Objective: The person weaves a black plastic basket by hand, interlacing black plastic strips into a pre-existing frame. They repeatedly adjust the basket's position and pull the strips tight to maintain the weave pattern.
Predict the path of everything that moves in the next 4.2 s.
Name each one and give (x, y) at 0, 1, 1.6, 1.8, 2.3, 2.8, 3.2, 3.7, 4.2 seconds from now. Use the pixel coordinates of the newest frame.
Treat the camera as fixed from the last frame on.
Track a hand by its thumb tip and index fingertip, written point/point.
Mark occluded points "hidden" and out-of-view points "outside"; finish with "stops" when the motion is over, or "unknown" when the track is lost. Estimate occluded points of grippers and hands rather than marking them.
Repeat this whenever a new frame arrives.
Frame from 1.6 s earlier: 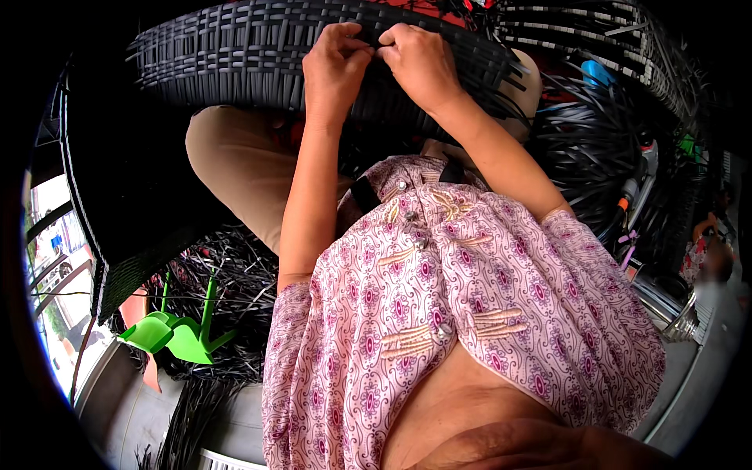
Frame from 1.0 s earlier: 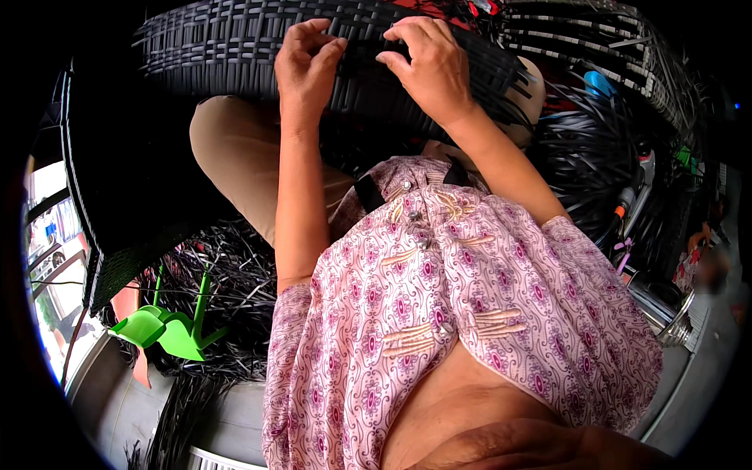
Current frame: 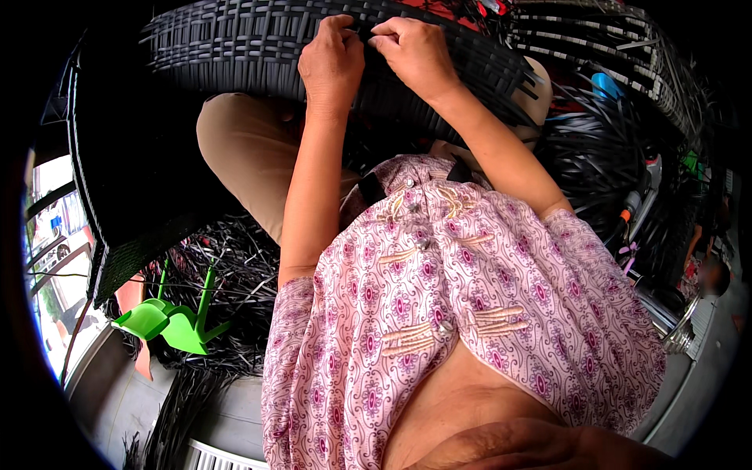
black plastic weaving strip: (365, 38) (357, 39) (301, 13) (311, 13) (338, 22) (332, 29) (334, 28) (330, 27) (281, 12)
left hand: (354, 34)/(348, 22) (352, 36)/(345, 24) (287, 20)/(274, 10) (295, 14)/(281, 4) (324, 28)/(318, 18) (319, 27)/(314, 17) (321, 31)/(312, 16) (321, 29)/(310, 17) (274, 19)/(261, 6)
right hand: (374, 39)/(379, 34) (364, 40)/(370, 28) (327, 26)/(329, 8) (323, 17)/(321, 13) (347, 19)/(352, 17) (341, 28)/(348, 29) (344, 25)/(348, 26) (339, 27)/(347, 28) (294, 15)/(293, 6)

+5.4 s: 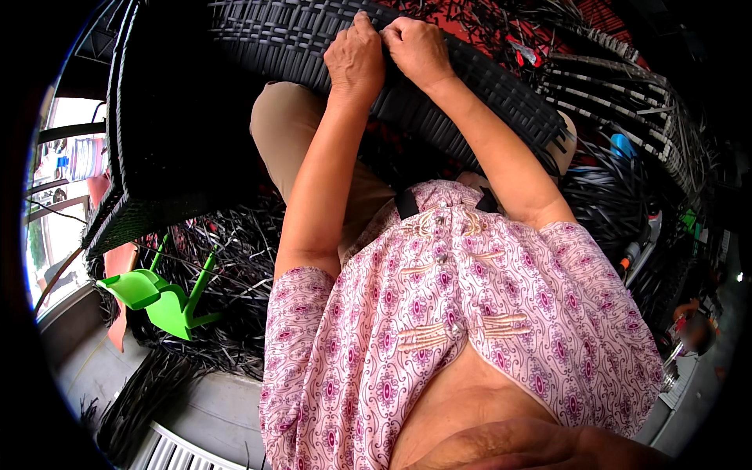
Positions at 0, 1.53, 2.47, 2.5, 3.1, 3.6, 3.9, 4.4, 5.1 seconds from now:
black woven plastic basket: (399, 80) (398, 80) (412, 66) (416, 63) (395, 71) stops
black plastic weaving strip: (381, 34) (359, 33) (357, 12) (361, 9) (351, 21) (349, 19) (345, 23) stops
left hand: (368, 35)/(362, 17) (346, 28)/(333, 18) (353, 21)/(344, 13) (349, 23)/(340, 17) (339, 30)/(335, 24) stops
right hand: (384, 29)/(392, 34) (372, 47)/(378, 33) (366, 6)/(367, 14) (363, 9)/(363, 17) (358, 19)/(355, 24) (358, 15)/(357, 21) (355, 23)/(357, 22) (356, 27)/(357, 28) (361, 25)/(361, 25)

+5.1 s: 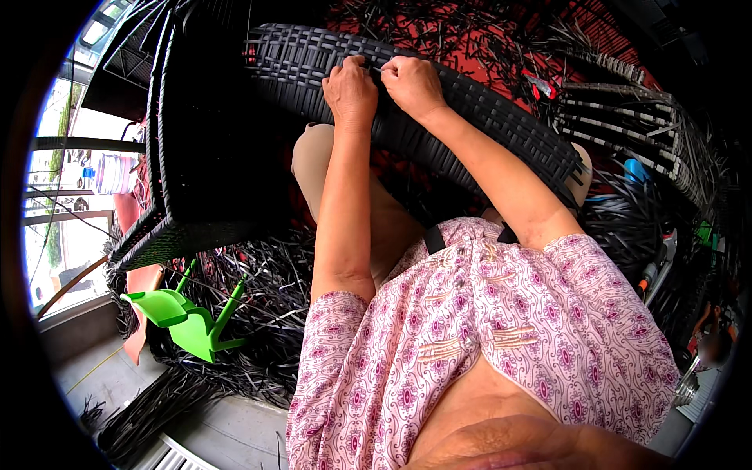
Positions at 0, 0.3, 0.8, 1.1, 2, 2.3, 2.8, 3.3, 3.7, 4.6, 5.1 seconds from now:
black woven plastic basket: (418, 112) (419, 112) (417, 112) (415, 111) (410, 111) (408, 109) (409, 107) (409, 108) (411, 110) (408, 113) (434, 124)
black plastic weaving strip: (375, 69) (371, 70) (364, 75) (346, 70) (346, 56) (343, 60) (342, 60) (340, 64) (339, 61) (301, 61) (271, 56)
left hand: (363, 69)/(360, 62) (362, 68)/(356, 60) (357, 71)/(347, 63) (322, 67)/(316, 62) (338, 63)/(334, 56) (332, 61)/(329, 53) (333, 65)/(327, 52) (334, 70)/(327, 55) (330, 65)/(328, 54) (299, 64)/(292, 56) (275, 58)/(268, 52)
right hand: (387, 69)/(386, 68) (380, 71)/(381, 74) (371, 76)/(377, 71) (366, 75)/(364, 58) (354, 53)/(359, 56) (353, 60)/(358, 59) (351, 59)/(355, 60) (350, 63)/(353, 64) (347, 61)/(353, 66) (468, 79)/(481, 59) (579, 151)/(558, 151)

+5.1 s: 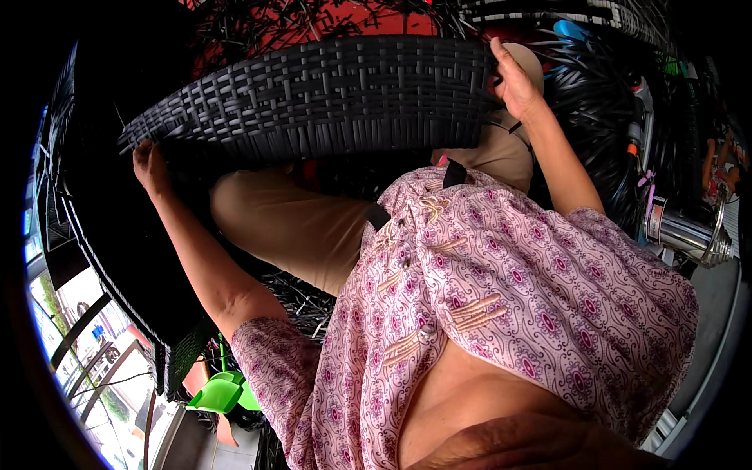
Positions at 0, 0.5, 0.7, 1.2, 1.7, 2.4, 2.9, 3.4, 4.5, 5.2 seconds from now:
black woven plastic basket: (323, 100) (323, 86) (343, 40) (363, 50) (355, 51) (353, 50) (353, 49) (354, 46) (346, 52) (345, 50)
black plastic weaving strip: (153, 141) (173, 135) (195, 96) (231, 99) (203, 76) (261, 58) (256, 68) (255, 69) (210, 80) (231, 75)
left hand: (157, 141)/(148, 139) (165, 139)/(161, 135) (190, 102)/(188, 100) (228, 100)/(220, 100) (194, 87)/(186, 91) (260, 71)/(246, 67) (246, 77)/(238, 70) (251, 76)/(238, 71) (202, 88)/(189, 86) (230, 87)/(217, 81)
right hand: (494, 40)/(472, 49) (466, 16)/(455, 20) outside outside (221, 61)/(217, 55) (268, 49)/(283, 50) (269, 57)/(274, 56) (265, 61)/(268, 57) (228, 79)/(218, 70) (236, 73)/(236, 67)

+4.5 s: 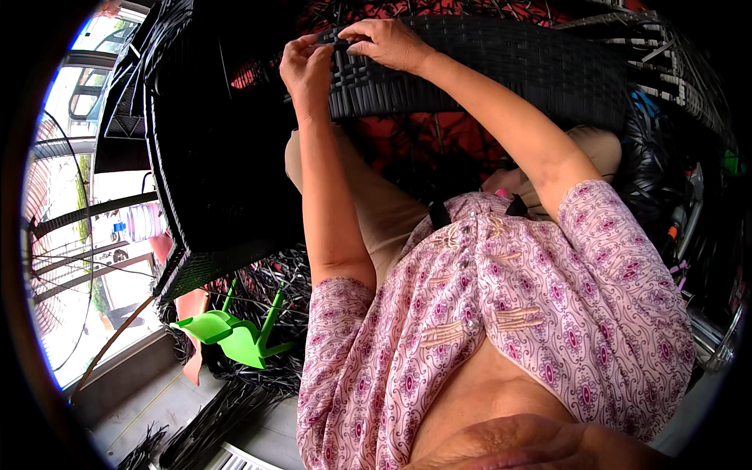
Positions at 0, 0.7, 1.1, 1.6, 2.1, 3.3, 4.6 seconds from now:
black woven plastic basket: (461, 65) (459, 64) (458, 65) (454, 64) (451, 63) (446, 62) (484, 65)
black plastic weaving strip: (337, 42) (354, 48) (352, 54) (346, 59) (324, 50) (325, 60) (309, 60)
left hand: (329, 46)/(317, 40) (350, 57)/(340, 48) (348, 58)/(336, 50) (339, 62)/(329, 55) (318, 50)/(311, 47) (322, 65)/(311, 59) (312, 66)/(301, 62)
right hand: (354, 48)/(347, 37) (361, 47)/(361, 42) (360, 50)/(363, 51) (353, 53)/(357, 48) (327, 52)/(324, 51) (333, 54)/(335, 52) (321, 66)/(325, 64)

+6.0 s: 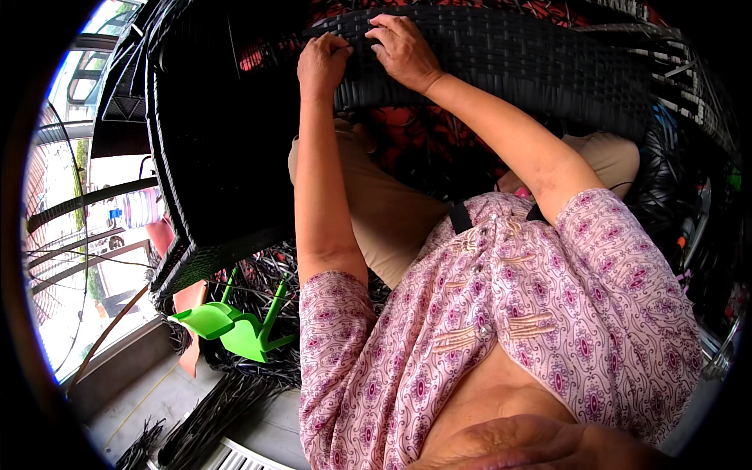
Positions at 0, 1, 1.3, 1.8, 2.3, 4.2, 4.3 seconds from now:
black plastic weaving strip: (358, 46) (334, 44) (335, 44) (334, 44) (333, 39) (334, 49) (336, 48)
left hand: (349, 49)/(343, 42) (329, 50)/(326, 43) (330, 49)/(321, 39) (335, 50)/(322, 38) (328, 48)/(317, 38) (334, 53)/(320, 44) (334, 53)/(320, 44)
right hand: (376, 45)/(369, 33) (339, 45)/(338, 41) (338, 44)/(338, 40) (339, 43)/(342, 43) (340, 38)/(342, 39) (341, 48)/(341, 42) (341, 48)/(341, 42)

